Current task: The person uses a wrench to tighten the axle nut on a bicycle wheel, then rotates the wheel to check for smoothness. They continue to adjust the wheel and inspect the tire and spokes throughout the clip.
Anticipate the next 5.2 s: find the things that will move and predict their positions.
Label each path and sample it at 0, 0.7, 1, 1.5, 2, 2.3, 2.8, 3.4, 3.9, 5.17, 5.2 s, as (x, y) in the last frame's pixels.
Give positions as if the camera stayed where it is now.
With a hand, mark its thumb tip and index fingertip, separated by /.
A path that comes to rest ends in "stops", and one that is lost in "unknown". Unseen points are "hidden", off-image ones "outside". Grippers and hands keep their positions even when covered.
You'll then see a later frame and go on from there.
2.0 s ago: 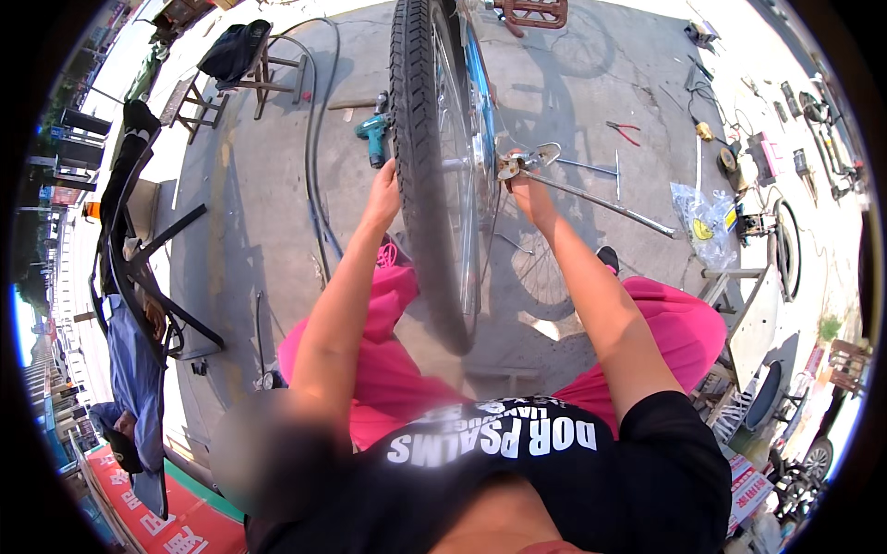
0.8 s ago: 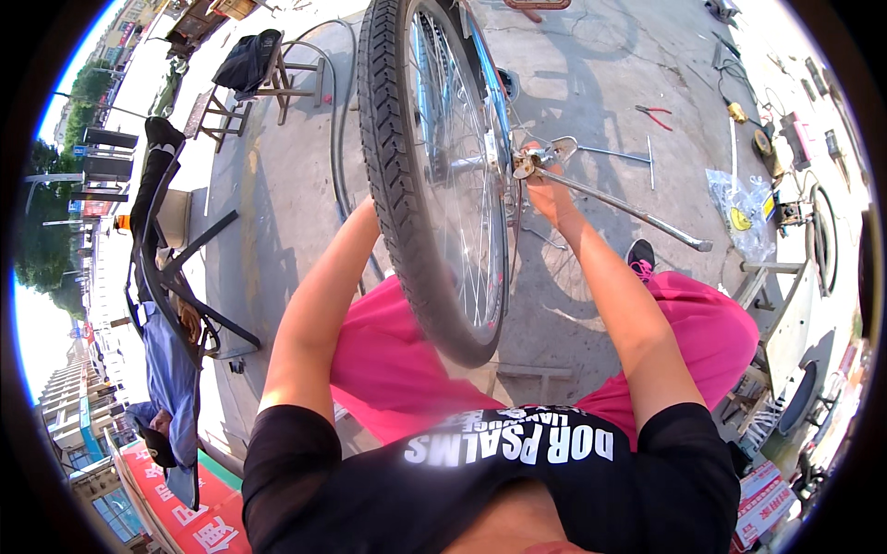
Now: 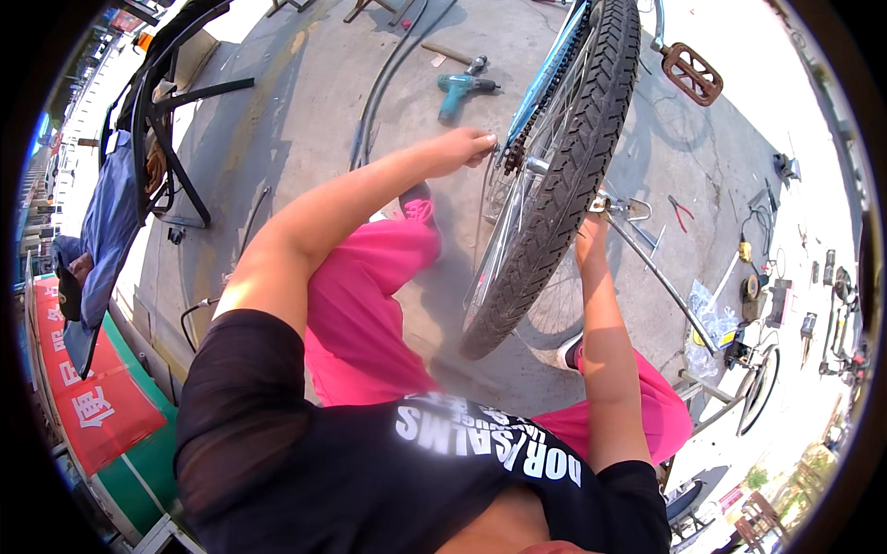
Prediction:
bicycle wheel with black tire: (554, 173) (568, 178) (556, 170) (509, 157) (492, 152) (490, 147) (485, 143) (496, 151) (531, 166) (552, 157) (552, 157)
cigarette: hidden hidden hidden hidden hidden hidden hidden hidden (590, 299) (697, 179) (708, 162)
left hand: (494, 142)/(490, 154) (497, 146)/(491, 157) (496, 136)/(480, 151) (477, 145)/(489, 143) (470, 139)/(468, 151) (472, 133)/(464, 154) (466, 148)/(466, 148) (474, 135)/(476, 141) (492, 133)/(480, 145) (488, 112)/(493, 123) (490, 93)/(503, 114)
right hand: (585, 190)/(583, 185) (596, 197)/(588, 182) (593, 195)/(585, 189) (573, 193)/(569, 190) (558, 191)/(553, 186) (562, 188)/(549, 182) (566, 194)/(558, 184) (583, 193)/(572, 201) (592, 298)/(590, 308) (679, 177)/(695, 166) (691, 157)/(712, 147)

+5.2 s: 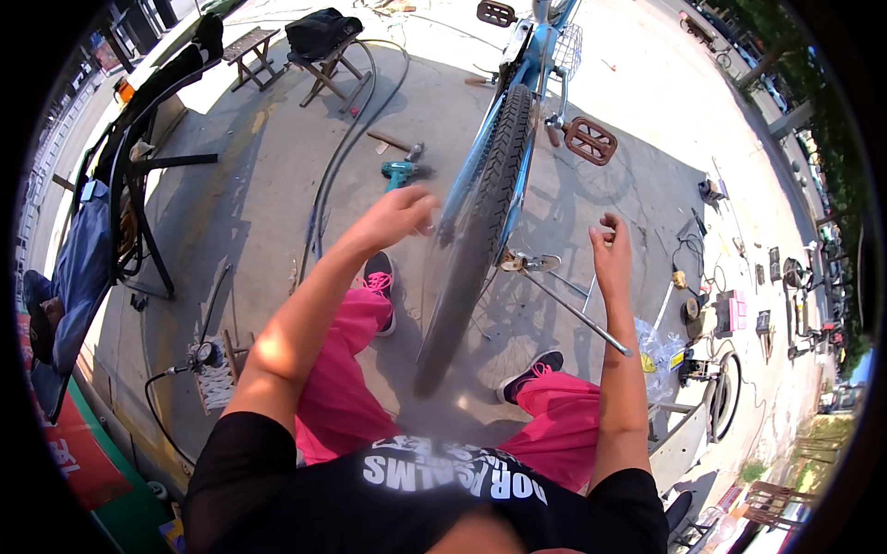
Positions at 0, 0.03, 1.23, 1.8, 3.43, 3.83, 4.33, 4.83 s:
bicycle wheel with black tire: (475, 233) (475, 233) (461, 226) (474, 223) (462, 218) (466, 215) (463, 216) (454, 220)
brown bicycle pedal: (590, 140) (590, 140) (613, 93) hidden hidden hidden hidden hidden
cigarette: (606, 229) (613, 212) hidden hidden hidden hidden hidden hidden
left hand: (425, 201)/(429, 209) (426, 187)/(437, 201) (393, 196)/(424, 217) (412, 273)/(435, 233) (448, 326)/(425, 210) (457, 306)/(418, 208) (462, 304)/(412, 207) (448, 301)/(389, 205)
right hand: (589, 231)/(604, 218) (597, 212)/(617, 198) (626, 84)/(631, 77) (633, 61)/(642, 55) (649, 39)/(651, 25) (637, 32)/(635, 27) (593, 87)/(587, 67) (574, 67)/(575, 42)

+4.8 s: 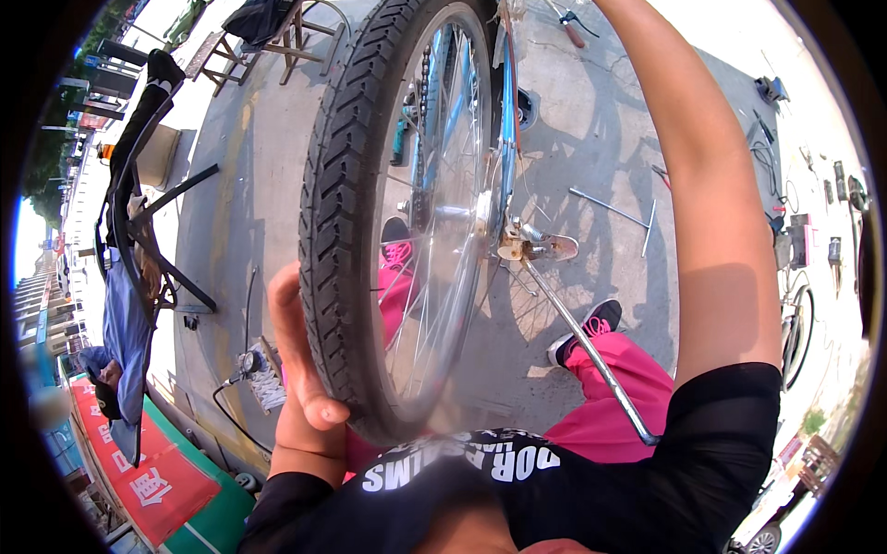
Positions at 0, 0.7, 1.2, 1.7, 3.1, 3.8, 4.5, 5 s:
bicycle wheel with black tire: (399, 215) (418, 224) (433, 271) (433, 271) (433, 271) (433, 271) (442, 280) (423, 268)
brown bicycle pedal: hidden (595, 17) (572, 41) stops
cigarette: hidden hidden (545, 347) (517, 384) (520, 370) (691, 414) (688, 400) (701, 403)
left hand: (341, 404)/(276, 254) (359, 418)/(320, 218) (333, 347)/(347, 227) (278, 221)/(294, 216) (303, 273)/(292, 265) (231, 405)/(186, 385) (395, 296)/(274, 228) (272, 231)/(273, 222)
right hand: outside (593, 9)/outside (544, 354)/(544, 339) (519, 395)/(519, 382) (518, 377)/(522, 364) (707, 428)/(701, 405) (705, 407)/(699, 386) (706, 432)/(702, 408)

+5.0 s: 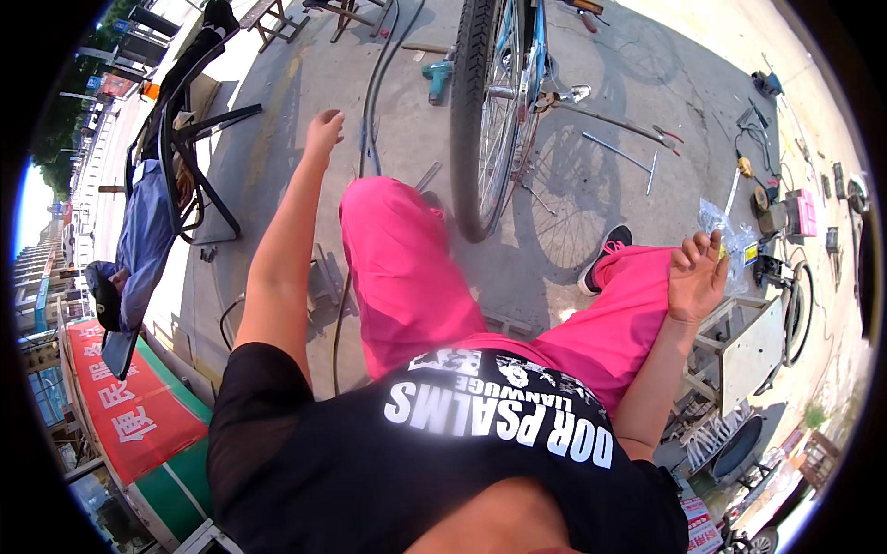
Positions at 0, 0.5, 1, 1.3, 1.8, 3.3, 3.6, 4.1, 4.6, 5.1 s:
bicycle wheel with black tire: (488, 104) (488, 104) (488, 104) (488, 104) (495, 69) (504, 63) (507, 61) (498, 70) (484, 91) (484, 91)
adjustable wrench: (427, 177) (421, 178) (421, 161) (382, 103) (442, 24) (553, 57) (548, 60) (525, 71) (426, 116) (361, 130)
cigarette: (715, 240) (725, 252) (720, 267) (559, 236) hidden hidden hidden hidden hidden (500, 187)
left hand: (341, 113)/(340, 111) (425, 192)/(420, 189) (425, 185)/(423, 180) (391, 110)/(396, 110) (404, 26)/(418, 36) (456, 126)/(470, 121) (452, 124)/(467, 120) (458, 153)/(471, 140) (415, 94)/(435, 107) (351, 56)/(386, 62)
right hand: (727, 261)/(716, 231) (736, 280)/(724, 249) (720, 269)/(711, 248) (570, 223)/(559, 222) (515, 171)/(519, 174) (529, 105)/(533, 104) (528, 106)/(532, 105) (532, 104)/(534, 109) (532, 160)/(542, 149) (502, 194)/(501, 188)

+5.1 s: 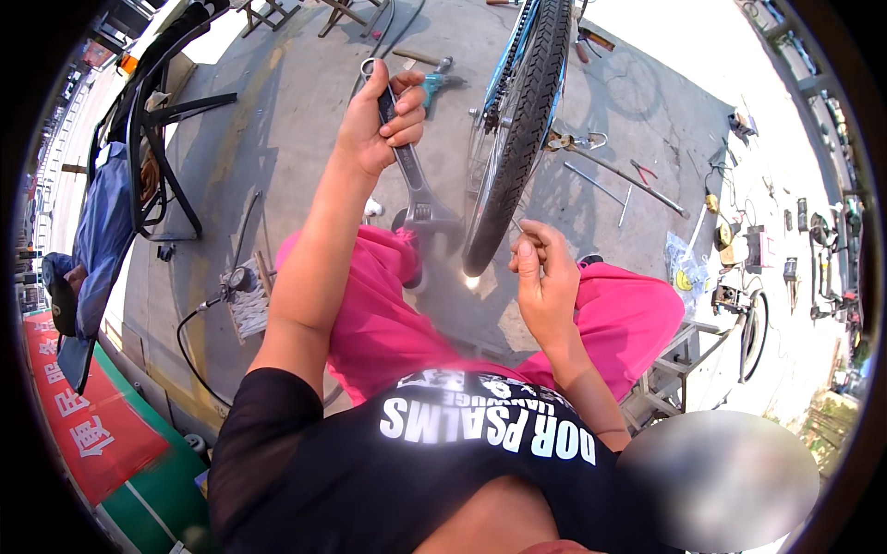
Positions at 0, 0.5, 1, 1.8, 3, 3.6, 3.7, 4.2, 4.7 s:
bicycle wheel with black tire: (516, 132) (516, 132) (487, 129) (513, 129) (514, 126) (516, 117) (504, 118) (482, 112) (476, 112)
adjustable wrench: (406, 159) (379, 111) (483, 63) (511, 80) (489, 10) (601, 249) (583, 258) (594, 196) (579, 125)
cigarette: (524, 231) (507, 189) (488, 144) hidden hidden (501, 263) hidden hidden hidden
left hand: (378, 61)/(420, 77) (375, 85)/(411, 49) (533, 238)/(512, 177) (543, 229)/(532, 185) (527, 239)/(517, 199) (498, 251)/(490, 203) (486, 252)/(481, 206) (465, 261)/(457, 211) (466, 272)/(462, 219)
right hand: (527, 240)/(522, 232) (401, 84)/(386, 105) (481, 75)/(492, 78) (501, 82)/(510, 87) outside (609, 271)/(595, 266) (583, 274)/(576, 274) (588, 215)/(581, 215) (589, 151)/(580, 149)

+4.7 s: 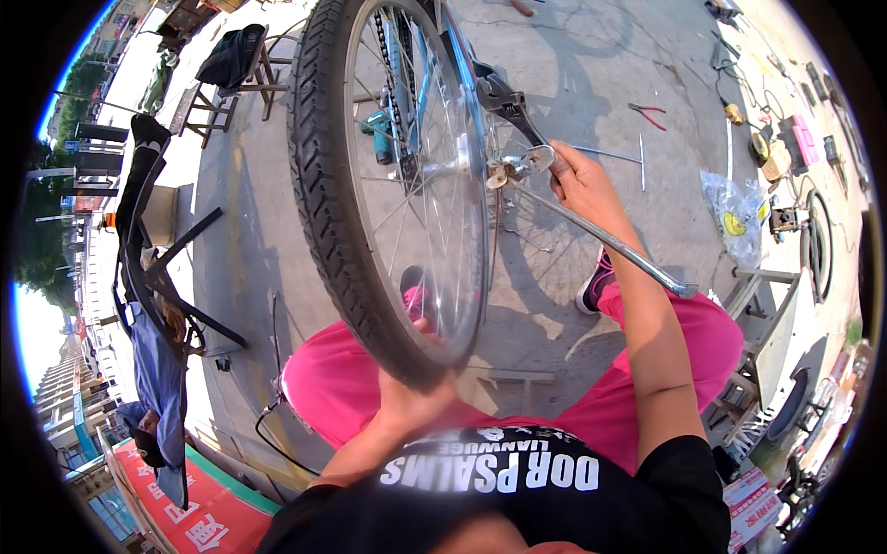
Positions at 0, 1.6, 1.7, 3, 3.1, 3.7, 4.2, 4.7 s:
bicycle wheel with black tire: (391, 180) (405, 199) (407, 201) (397, 219) (413, 210) (416, 200) (440, 201) (437, 198)
adjustable wrench: (525, 125) (537, 131) (543, 133) (526, 300) (536, 276) (546, 250) (518, 219) (512, 158)
left hand: (444, 372)/(416, 323) (455, 376)/(432, 322) (456, 376)/(432, 323) (451, 358)/(414, 303) (447, 366)/(420, 304) (338, 366)/(363, 274) (326, 355)/(383, 289) (311, 369)/(384, 297)
right hand: (551, 156)/(541, 154) (554, 150)/(541, 161) (557, 154)/(543, 163) (527, 311)/(528, 318) (535, 297)/(538, 303) (539, 221)/(541, 215) (505, 196)/(502, 202) (519, 169)/(513, 158)

